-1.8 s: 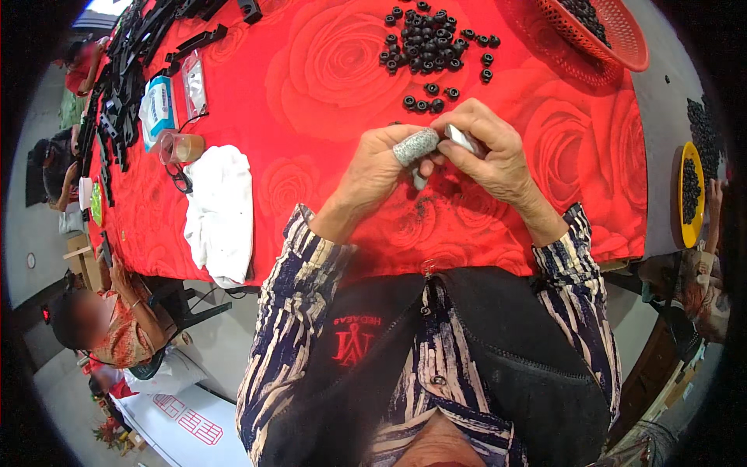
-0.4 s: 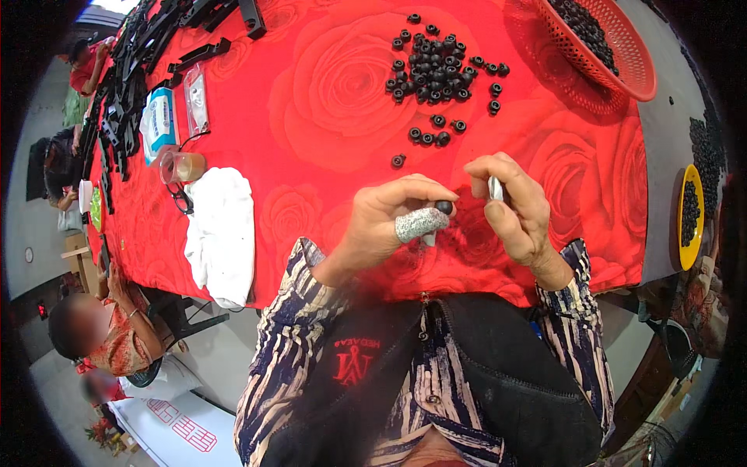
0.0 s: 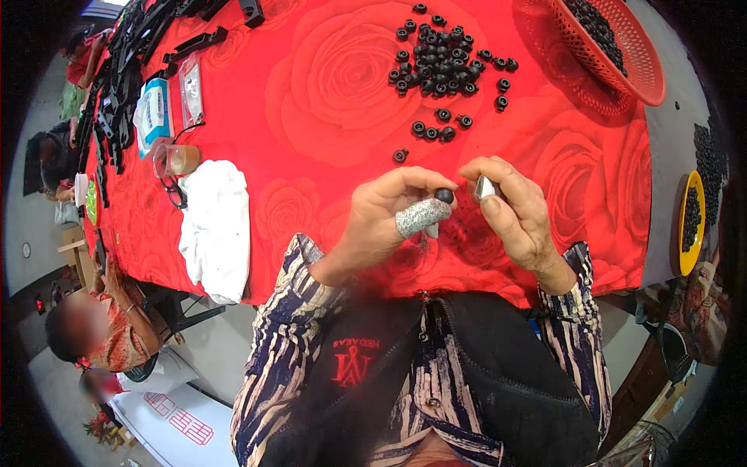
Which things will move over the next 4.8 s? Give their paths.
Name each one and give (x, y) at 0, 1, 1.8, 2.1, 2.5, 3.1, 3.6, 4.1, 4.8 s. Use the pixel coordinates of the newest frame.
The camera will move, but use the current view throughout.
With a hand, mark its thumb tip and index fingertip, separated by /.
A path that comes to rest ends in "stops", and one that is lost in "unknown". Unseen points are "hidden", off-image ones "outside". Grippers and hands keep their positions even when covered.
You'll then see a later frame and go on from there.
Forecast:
small metal blade: (484, 188) (467, 188) (466, 187) (466, 189) (465, 199) (466, 184) (466, 189) (472, 210) (482, 234)
right hand: (483, 201)/(471, 172) (467, 199)/(467, 179) (468, 198)/(466, 179) (468, 199)/(465, 179) (466, 211)/(461, 192) (468, 192)/(464, 175) (468, 198)/(466, 179) (456, 218)/(450, 182) (451, 219)/(462, 198)

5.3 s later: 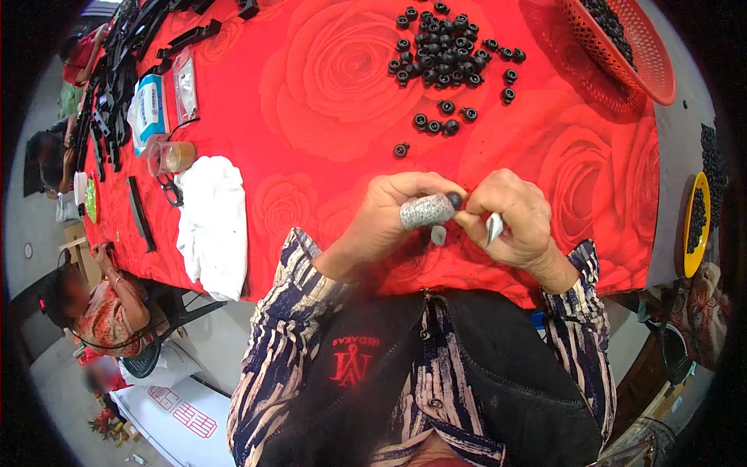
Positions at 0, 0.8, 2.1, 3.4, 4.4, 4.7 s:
small metal blade: (494, 228) (479, 230) (475, 191) (468, 189) (486, 204) (469, 232)
black plastic ball knob: (454, 201) (458, 221) (442, 192) (449, 195) (444, 202) (454, 202)
right hand: (455, 218)/(468, 199) (457, 230)/(454, 204) (476, 200)/(475, 179) (469, 199)/(469, 177) (478, 213)/(469, 182) (460, 223)/(458, 188)

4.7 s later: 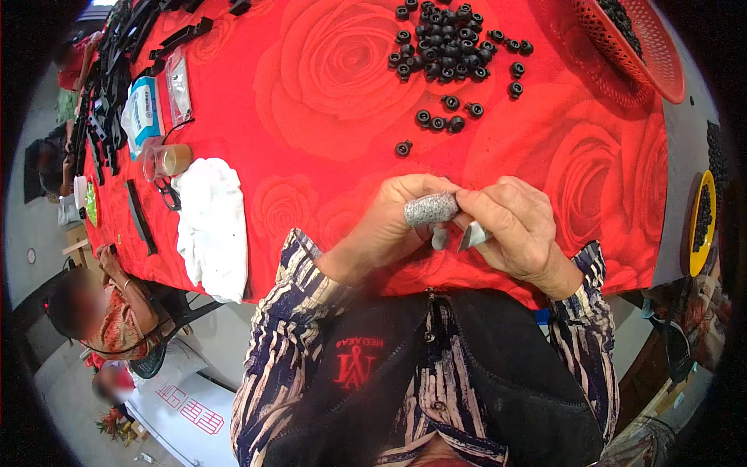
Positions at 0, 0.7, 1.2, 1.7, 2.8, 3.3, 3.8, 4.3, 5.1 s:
small metal blade: (473, 236) (480, 188) (471, 188) (469, 191) (483, 245) (484, 234) (472, 182) (469, 188) (468, 188)
left hand: (441, 198)/(458, 195) (445, 205)/(453, 185) (446, 211)/(455, 185) (446, 209)/(456, 192) (442, 192)/(457, 198) (434, 197)/(447, 184) stops
right hand: (463, 225)/(462, 191) (481, 196)/(479, 175) (474, 197)/(473, 174) (476, 198)/(471, 178) (454, 214)/(465, 192) (460, 214)/(476, 190) (475, 192)/(472, 170) (472, 197)/(470, 175) (472, 200)/(469, 175)

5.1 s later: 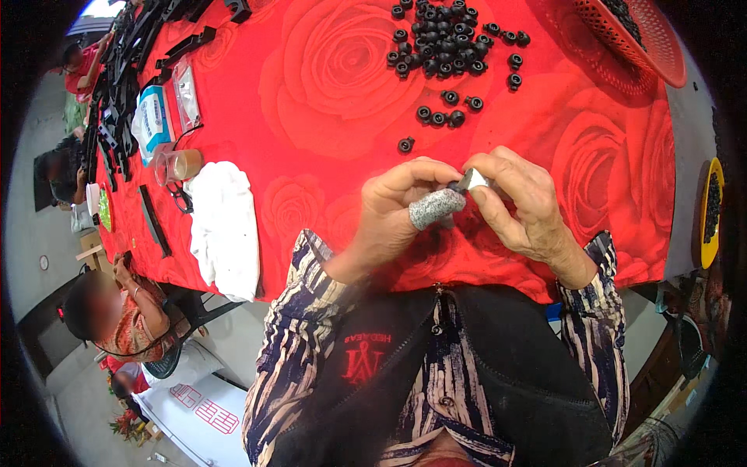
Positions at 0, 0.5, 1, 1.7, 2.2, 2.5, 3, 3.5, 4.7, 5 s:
small metal blade: (474, 180) (486, 173) (482, 218) (484, 223) (485, 222) (498, 210) (496, 213) (514, 234) (486, 213) (486, 210)
black plastic ball knob: (455, 187) (451, 184) (463, 194) (468, 210) (467, 209) (467, 209) (467, 206) (460, 200) (373, 148) (371, 150)
left hand: (451, 200)/(455, 178) (449, 192)/(450, 170) (449, 189)/(460, 181) (451, 199)/(464, 199) (461, 211)/(469, 214) (459, 200)/(468, 205) (455, 198)/(467, 209) (454, 208)/(469, 194) (378, 156)/(365, 144) (407, 156)/(396, 137)
right hand: (478, 192)/(474, 167) (487, 187)/(479, 164) (473, 213)/(467, 183) (465, 222)/(451, 183) (464, 217)/(456, 194) (468, 218)/(466, 197) (466, 219)/(464, 191) (477, 218)/(482, 198) (469, 195)/(472, 181) (467, 193)/(470, 179)

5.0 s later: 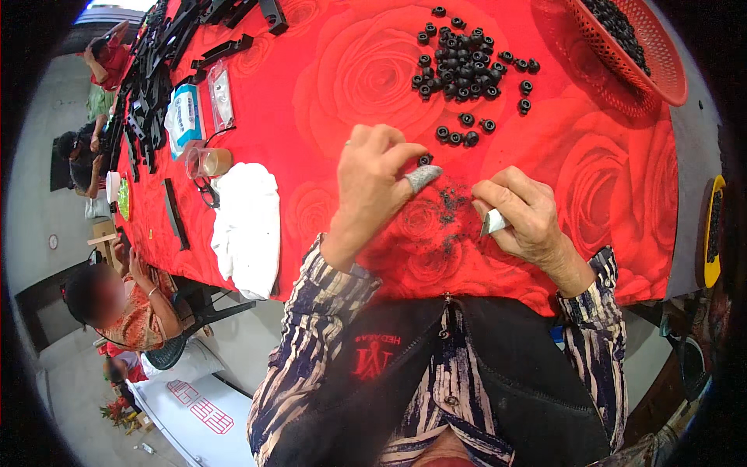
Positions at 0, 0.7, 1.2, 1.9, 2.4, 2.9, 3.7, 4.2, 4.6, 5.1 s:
small metal blade: (493, 222) (496, 207) (497, 205) (496, 201) (495, 206) (501, 230) (503, 252) (516, 199) (494, 195) (489, 194)
black plastic ball knob: (425, 160) (468, 202) (474, 202) (473, 204) (473, 204) (467, 214) (471, 220) (464, 204) stops
left hand: (424, 172)/(415, 154) (463, 210)/(463, 195) (462, 215)/(471, 189) (462, 209)/(472, 186) (465, 217)/(468, 191) (460, 218)/(469, 206) (465, 218)/(481, 215) (460, 213)/(473, 201) (463, 215)/(475, 194) (465, 215)/(474, 194)
right hand: (477, 207)/(479, 193) (475, 207)/(477, 193) (476, 215)/(473, 197) (470, 210)/(470, 191) (474, 215)/(476, 201) (479, 222)/(468, 196) (479, 227)/(473, 207) (490, 219)/(493, 186) (492, 207)/(488, 182) (490, 204)/(487, 181)

